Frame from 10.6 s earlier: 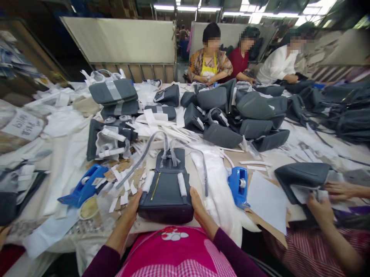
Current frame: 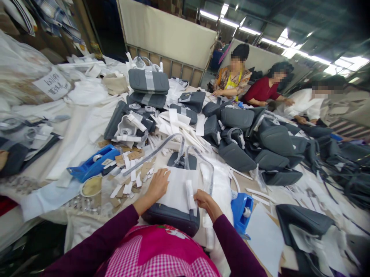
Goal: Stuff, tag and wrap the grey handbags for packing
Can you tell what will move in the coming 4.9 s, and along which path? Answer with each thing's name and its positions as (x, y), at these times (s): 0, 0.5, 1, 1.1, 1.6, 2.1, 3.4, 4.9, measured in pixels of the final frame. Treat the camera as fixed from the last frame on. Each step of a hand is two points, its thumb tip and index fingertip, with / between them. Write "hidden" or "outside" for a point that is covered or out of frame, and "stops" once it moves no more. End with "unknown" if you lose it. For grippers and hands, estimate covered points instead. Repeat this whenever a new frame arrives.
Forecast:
grey strap in plastic sleeve: (210, 165) (213, 167) (214, 163) (215, 158) (227, 139) (253, 128) (188, 234) (191, 179)
left hand: (168, 182)/(173, 173) (181, 187)/(187, 179) (181, 187)/(187, 179) (181, 187)/(186, 179) (180, 187)/(187, 180) (184, 167)/(189, 156) unknown
right hand: (190, 186)/(189, 185) (207, 175)/(209, 171) (210, 158)/(211, 159) (211, 155)/(211, 157) (228, 142)/(227, 144) (225, 131)/(215, 127) (179, 223)/(175, 198) (193, 154)/(192, 157)

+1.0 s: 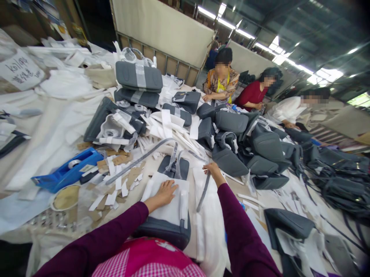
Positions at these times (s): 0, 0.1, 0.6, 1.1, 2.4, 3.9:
grey strap in plastic sleeve: (208, 171) (209, 166) (224, 150) (253, 142) (178, 270) (183, 198)
left hand: (172, 196)/(178, 187) (172, 196)/(178, 187) (171, 196)/(178, 187) (176, 175)/(181, 163) unknown
right hand: (204, 164)/(205, 165) (205, 161)/(204, 164) (225, 152)/(223, 154) (224, 145)/(213, 138) (168, 251)/(165, 217) (186, 167)/(185, 169)

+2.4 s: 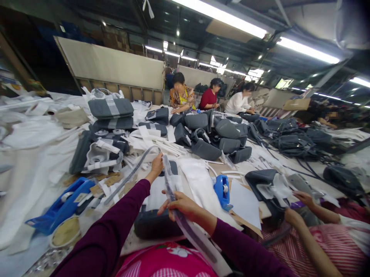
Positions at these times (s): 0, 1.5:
grey strap in plastic sleeve: (176, 208) (169, 170)
right hand: (169, 209)/(163, 195) (167, 154)/(167, 157)

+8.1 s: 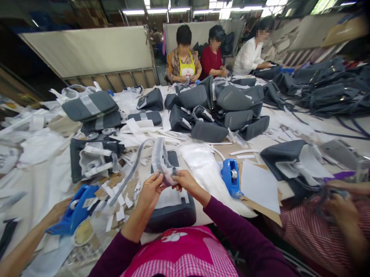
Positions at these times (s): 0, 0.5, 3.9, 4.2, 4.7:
grey strap in plastic sleeve: (163, 165) (162, 168) hidden (167, 173) (167, 177)
right hand: (171, 177)/(172, 181) (167, 181)/(164, 182) unknown

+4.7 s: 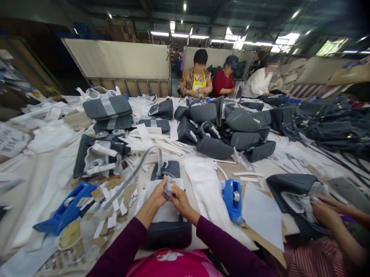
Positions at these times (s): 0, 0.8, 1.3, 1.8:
left hand: (170, 176)/(174, 183) (169, 176)/(169, 182) (172, 183)/(171, 186) (173, 188)/(170, 191)
right hand: (169, 197)/(170, 199) (170, 192)/(171, 191) (178, 189)/(178, 184) (177, 206)/(180, 202)

